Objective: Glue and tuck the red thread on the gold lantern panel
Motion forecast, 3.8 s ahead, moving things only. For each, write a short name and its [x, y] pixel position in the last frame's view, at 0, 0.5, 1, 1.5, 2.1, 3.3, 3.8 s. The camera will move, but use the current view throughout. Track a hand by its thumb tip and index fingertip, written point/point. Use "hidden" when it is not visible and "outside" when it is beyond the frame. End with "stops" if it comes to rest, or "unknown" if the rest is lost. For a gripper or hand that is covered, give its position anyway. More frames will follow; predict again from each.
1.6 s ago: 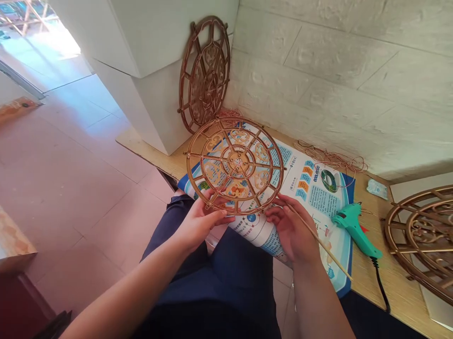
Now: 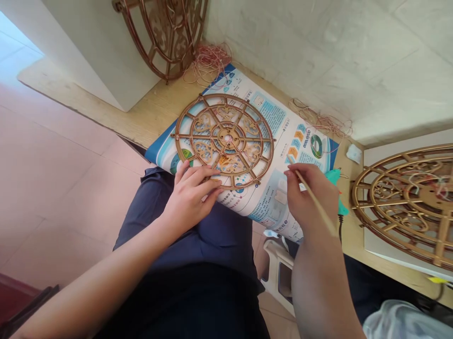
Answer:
small round gold lantern panel: [224, 140] [226, 141] [227, 140] [238, 153] [235, 151] stops
long wooden stick: [314, 197] [277, 182] [277, 182] hidden hidden hidden hidden
teal hot glue gun: [335, 186] [335, 186] [354, 198] [279, 216] [272, 210] stops
left hand: [220, 186]/[220, 187] [221, 187]/[221, 187] [221, 187]/[220, 186] [225, 199]/[224, 197] stops
right hand: [287, 174]/[284, 171] [334, 199]/[342, 191] [335, 207]/[340, 190] [275, 226]/[269, 217] [266, 219]/[265, 217] [268, 219]/[269, 220] [267, 219]/[267, 211]

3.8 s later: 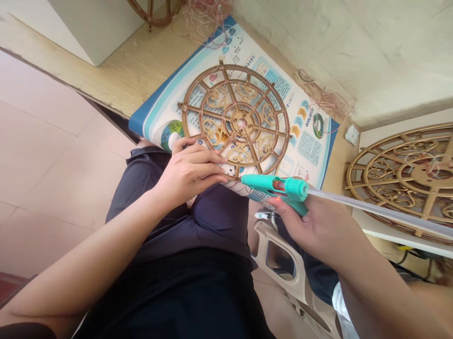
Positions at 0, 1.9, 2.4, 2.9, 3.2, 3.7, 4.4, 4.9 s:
teal hot glue gun: [279, 187] hidden [276, 189] [276, 189] [279, 186] [272, 194] [257, 195] [254, 196]
left hand: [227, 179]/[223, 174] [227, 178]/[222, 174] [228, 179]/[223, 173] [228, 179]/[223, 174] [228, 178]/[223, 174] [219, 176]/[220, 168] [217, 174]/[220, 168] [216, 173]/[221, 169]

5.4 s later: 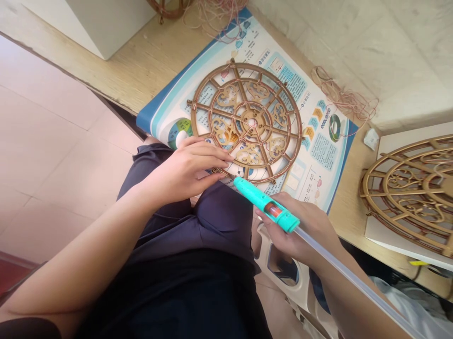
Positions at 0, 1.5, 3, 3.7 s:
teal hot glue gun: [268, 205] [295, 214] [297, 213] [305, 211]
right hand: [269, 211]/[269, 211] [286, 214]/[287, 214] [293, 217]/[301, 226] [298, 216]/[304, 223]

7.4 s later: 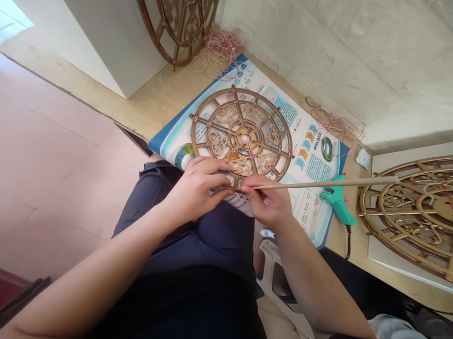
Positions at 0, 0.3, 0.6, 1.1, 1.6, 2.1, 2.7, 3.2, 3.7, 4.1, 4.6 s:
small round gold lantern panel: [242, 138] [241, 138] [240, 139] [240, 139] [239, 140] [239, 140] [238, 140] [238, 139] [234, 138] stops
long wooden stick: [315, 184] [316, 185] [306, 185] [298, 187] [294, 186] [295, 193] [291, 190] [286, 183] [273, 179] [265, 175] [264, 182]
left hand: [232, 189]/[229, 189] [232, 188]/[229, 189] [232, 189]/[229, 188] [232, 188]/[228, 189] [232, 188]/[229, 189] [233, 188]/[228, 189] [230, 189]/[227, 187] [222, 187]/[225, 179] [223, 181]/[224, 182] stops
right hand: [241, 186]/[241, 192] [240, 185]/[240, 190] [240, 184]/[239, 190] [244, 186]/[243, 190] [244, 185]/[242, 191] [237, 188]/[238, 192] [241, 188]/[240, 191] [230, 182]/[230, 187] [220, 178]/[220, 183] [219, 176]/[218, 184] [222, 178]/[221, 185]

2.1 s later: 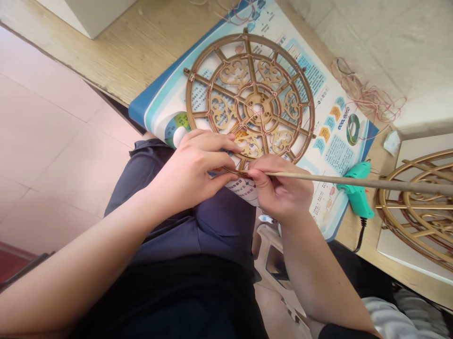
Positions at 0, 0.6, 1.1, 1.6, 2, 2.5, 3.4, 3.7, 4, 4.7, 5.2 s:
small round gold lantern panel: [252, 105] [251, 106] [251, 104] [246, 101] [244, 101] [244, 103] [243, 105] [234, 117] [232, 119] [231, 115] [232, 114]
long wooden stick: [350, 182] [341, 176] hidden hidden hidden hidden [311, 154] [291, 192] [288, 212] [288, 203] [289, 205]
left hand: [239, 172]/[233, 174] [235, 173]/[232, 171] [226, 170]/[229, 160] [227, 162]/[227, 163] [225, 160]/[224, 166] [224, 160]/[224, 166] [205, 169]/[211, 169] [199, 186]/[207, 187] [200, 189]/[204, 188] [203, 189]/[206, 190] [204, 189]/[207, 190]
right hand: [246, 171]/[247, 177] [250, 172]/[249, 176] [237, 164]/[237, 169] [223, 158]/[224, 164] [222, 155]/[221, 165] [227, 158]/[224, 166] [230, 171]/[229, 176] [225, 192]/[226, 199] [227, 196]/[225, 200] [226, 193]/[227, 195] [231, 191]/[231, 194]

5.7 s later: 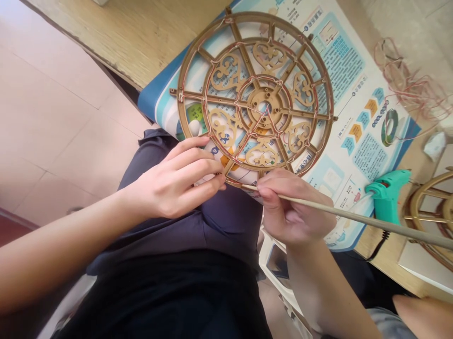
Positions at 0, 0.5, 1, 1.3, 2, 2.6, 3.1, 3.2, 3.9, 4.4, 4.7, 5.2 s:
small round gold lantern panel: [257, 101] [258, 101] [258, 103] [259, 103] [260, 103] [261, 101] [264, 102] stops
long wooden stick: [350, 216] [353, 202] [359, 198] [364, 197] [381, 196] [429, 216] [435, 226] [433, 225] [431, 222] [422, 219] [431, 214] outside
left hand: [218, 185]/[220, 188] [217, 185]/[221, 189] [217, 185]/[220, 188] [217, 185]/[220, 189] [218, 184]/[221, 188] [224, 180]/[228, 179] [250, 186]/[257, 187] [251, 187]/[258, 187] [249, 184]/[256, 188] [248, 186]/[257, 189] [247, 186]/[261, 190] [244, 184]/[263, 191]
right hand: [255, 188]/[255, 196] [259, 187]/[263, 194] [266, 186]/[269, 195] [270, 187]/[271, 194] [272, 187]/[275, 194] [300, 189]/[299, 194] [281, 189]/[285, 196] [282, 189]/[285, 195] [280, 187]/[282, 194] [281, 186]/[282, 193] [284, 184]/[283, 191] [312, 188]/[308, 194]

